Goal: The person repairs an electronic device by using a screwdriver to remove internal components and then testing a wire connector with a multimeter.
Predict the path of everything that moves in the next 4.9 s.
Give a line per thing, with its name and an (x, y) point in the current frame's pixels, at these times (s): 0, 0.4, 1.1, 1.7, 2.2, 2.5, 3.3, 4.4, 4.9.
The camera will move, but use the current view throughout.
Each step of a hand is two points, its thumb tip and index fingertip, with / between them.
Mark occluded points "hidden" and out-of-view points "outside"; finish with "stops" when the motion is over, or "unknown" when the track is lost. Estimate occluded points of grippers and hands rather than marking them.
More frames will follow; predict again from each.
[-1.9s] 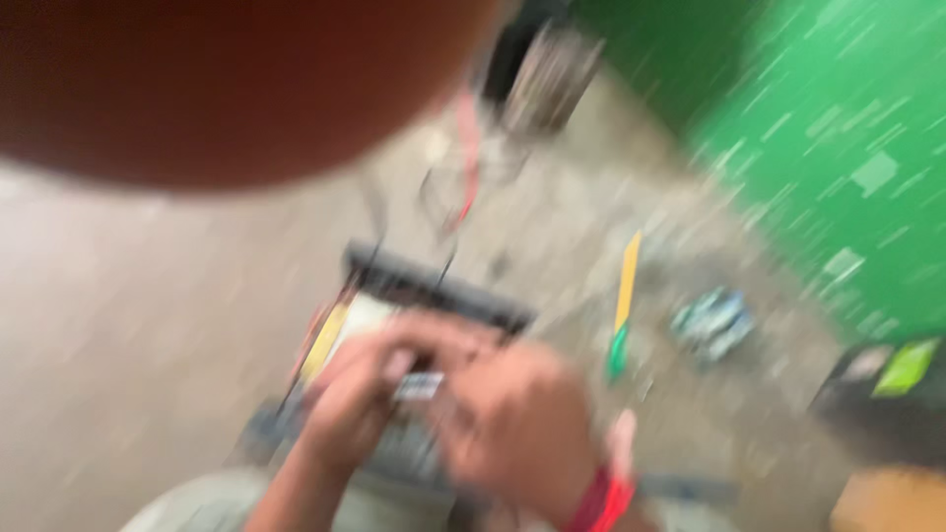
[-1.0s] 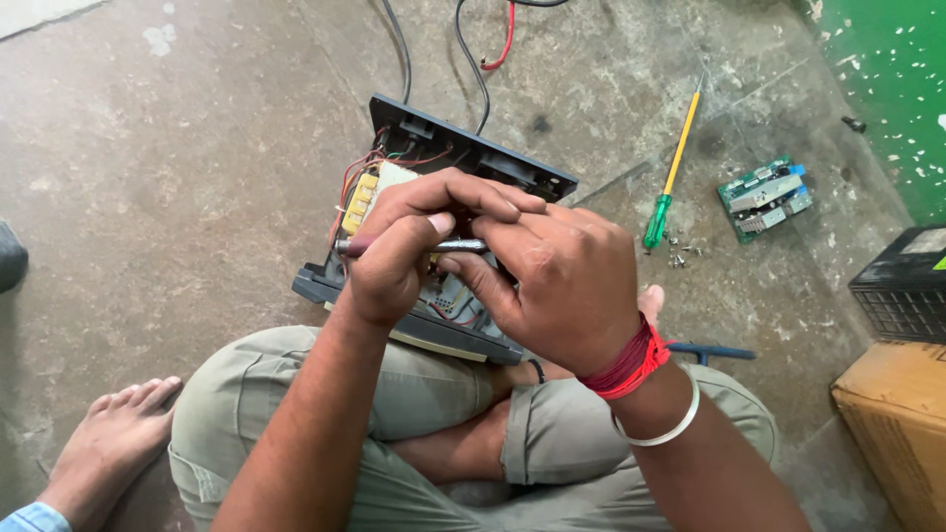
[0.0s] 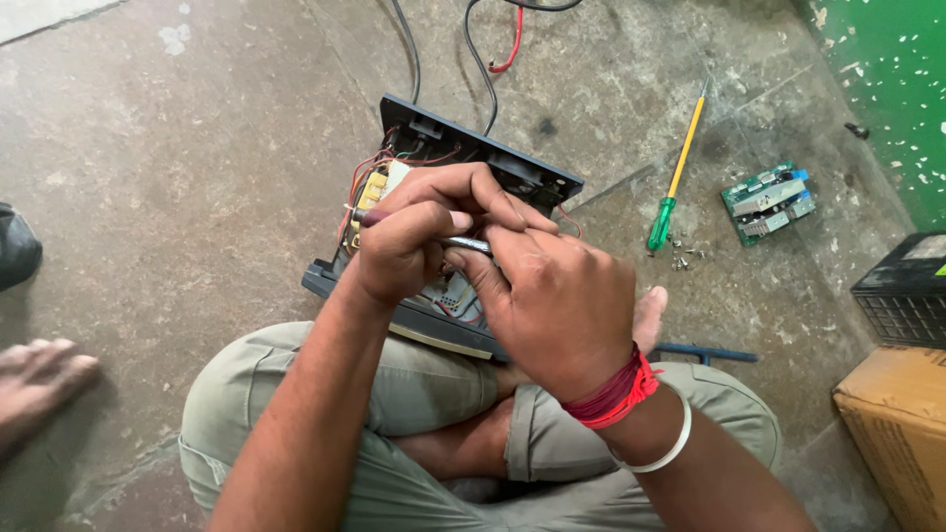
T-handle socket wrench with red tape: (464, 242) (463, 225) (396, 241) (337, 189) (326, 180) (284, 157) (320, 153) (313, 193) (348, 204)
left hand: (457, 230)/(507, 231) (451, 204)/(512, 212) (395, 301)/(432, 231) (388, 243)/(386, 221) (371, 249)/(388, 176) (302, 182)/(332, 88) (295, 107)/(331, 86) (259, 99)/(333, 71) (393, 279)/(372, 214)
right hand: (456, 255)/(487, 253) (462, 243)/(496, 252) (423, 273)/(444, 222) (298, 204)/(306, 177) (330, 209)/(311, 153) (336, 207)/(307, 169) (299, 171)/(294, 91) (335, 263)/(273, 121) (352, 268)/(333, 170)

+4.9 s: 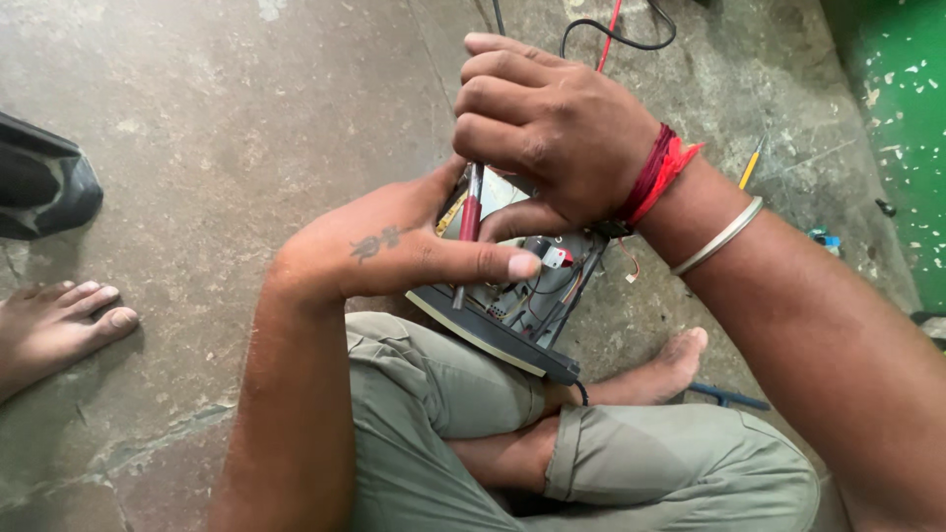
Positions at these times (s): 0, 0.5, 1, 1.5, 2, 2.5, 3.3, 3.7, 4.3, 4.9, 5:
T-handle socket wrench with red tape: (475, 189) (476, 165) (457, 146) (479, 132) (473, 124) (473, 137) (631, 59) (723, 51) (892, 148) (764, 129) (742, 124)
open inverter case with transformer: (517, 266) (517, 266) (517, 266) (517, 266) (517, 266) (517, 266) (517, 266) (523, 236) (545, 227) (539, 218) (540, 218)
left hand: (523, 275)/(471, 198) (470, 202)/(485, 181) (448, 212)/(478, 60) (463, 51)/(534, 97) (459, 64)/(506, 93) (461, 66)/(517, 68) (507, 149)/(507, 119) (434, 187)/(402, 190) (479, 221)/(423, 243) (467, 153)/(476, 134) (471, 146)/(470, 133)
right hand: (473, 255)/(471, 152) (441, 218)/(506, 141) (412, 175)/(492, 149) (434, 144)/(511, 164) (455, 126)/(502, 168) (466, 157)/(494, 166) (734, 2)/outside (784, 28)/(802, 3) outside (861, 129)/(874, 108) (845, 123)/(845, 102)

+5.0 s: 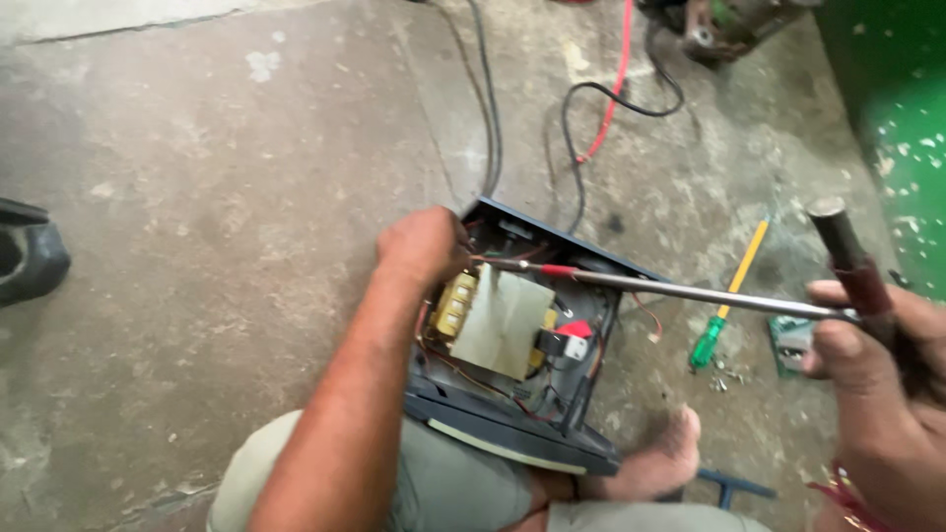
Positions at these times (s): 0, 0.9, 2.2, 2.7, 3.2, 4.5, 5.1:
T-handle socket wrench with red tape: (724, 299) (619, 236) (577, 277) (582, 274) (561, 234) (549, 217) (560, 219)
open inverter case with transformer: (525, 337) (543, 343) (544, 349) (521, 375) stops
left hand: (461, 258)/(461, 243) (500, 278)/(502, 267) (481, 254)/(477, 249) (496, 276)/(497, 269) (556, 199)/(524, 174) (538, 145)/(560, 214) (557, 146)/(571, 202)
right hand: (825, 323)/(825, 296) (635, 234)/(644, 192) (628, 282)/(632, 241) (589, 283)/(584, 253) (538, 263)/(534, 189) (521, 240)/(559, 144) (540, 218)/(583, 142)

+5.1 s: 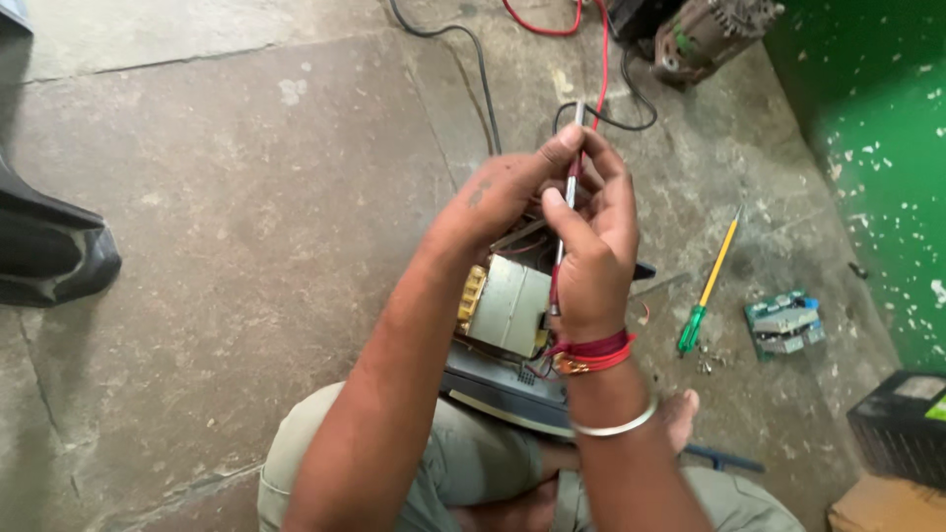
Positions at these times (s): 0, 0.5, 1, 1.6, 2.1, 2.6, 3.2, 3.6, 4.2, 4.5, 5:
T-handle socket wrench with red tape: (569, 199) (562, 240) (535, 250) (526, 252) (517, 244) (526, 243) (523, 221) (519, 218) (517, 196) (496, 203) (762, 266)
left hand: (564, 133)/(577, 184) (575, 268)/(531, 286) (550, 316)/(512, 310) (558, 318)/(524, 292) (559, 319)/(527, 293) (533, 307)/(530, 261) (528, 289)/(542, 255) (527, 293)/(543, 230) (523, 270)/(494, 188) (535, 276)/(520, 164) (389, 243)/(400, 228)
right hand: (552, 198)/(586, 129) (562, 282)/(534, 175) (559, 306)/(518, 181) (551, 303)/(511, 185) (547, 303)/(550, 202) (533, 306)/(589, 211) (525, 279)/(594, 228) (519, 273)/(582, 225) (510, 236)/(594, 230) (530, 241)/(572, 217) outside

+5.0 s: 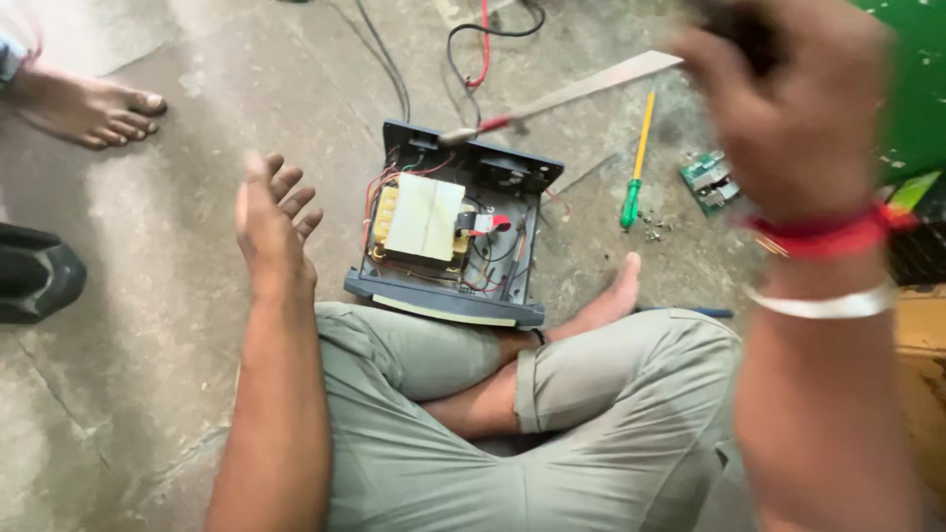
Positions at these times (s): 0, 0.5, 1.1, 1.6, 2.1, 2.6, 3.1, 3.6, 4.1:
T-handle socket wrench with red tape: (599, 81) (887, 419) (757, 424) (766, 403) (774, 381) stops
black digital multimeter: hidden hidden hidden hidden hidden (434, 184) (505, 205) (477, 219) (495, 212)
red and black test leads: hidden (74, 221) (74, 221) (74, 221) (20, 248) (460, 290) (498, 312) (514, 317) (529, 269)
left hand: (252, 164)/(279, 160) (435, 249)/(410, 243) (401, 203)/(328, 103) unknown
right hand: (703, 66)/(715, 55) (936, 477)/(931, 483) (866, 482)/(852, 484) unknown

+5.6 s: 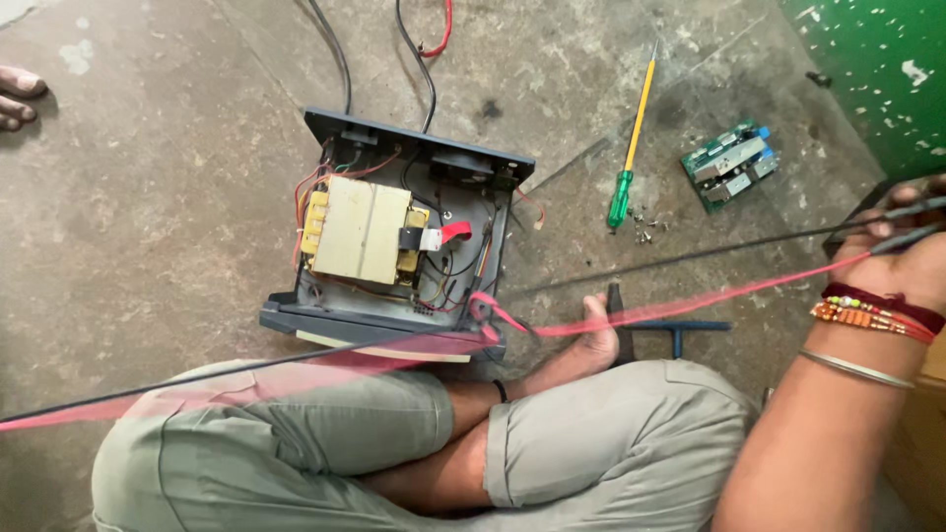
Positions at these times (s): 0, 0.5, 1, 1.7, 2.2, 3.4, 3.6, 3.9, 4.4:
black digital multimeter: hidden hidden hidden outside (392, 522) (402, 516) (404, 519) (405, 519) outside
red and black test leads: (485, 313) (486, 331) (435, 443) (475, 366) (465, 372) (458, 357) (459, 369) (467, 413) (492, 411)
left hand: (564, 284)/(601, 291) (582, 318)/(614, 323) (519, 400)/(566, 387) outside/(378, 510) (345, 437)/(430, 381) (358, 426)/(441, 377) (362, 426)/(448, 382) (373, 428)/(457, 403) (402, 497)/(496, 425)
right hand: outside (911, 204)/(885, 205) (700, 259)/(710, 255) (485, 420)/(467, 395) (489, 398)/(471, 361) (481, 407)/(475, 391) (488, 416)/(476, 382) (455, 434)/(419, 423) (470, 378)/(440, 356)

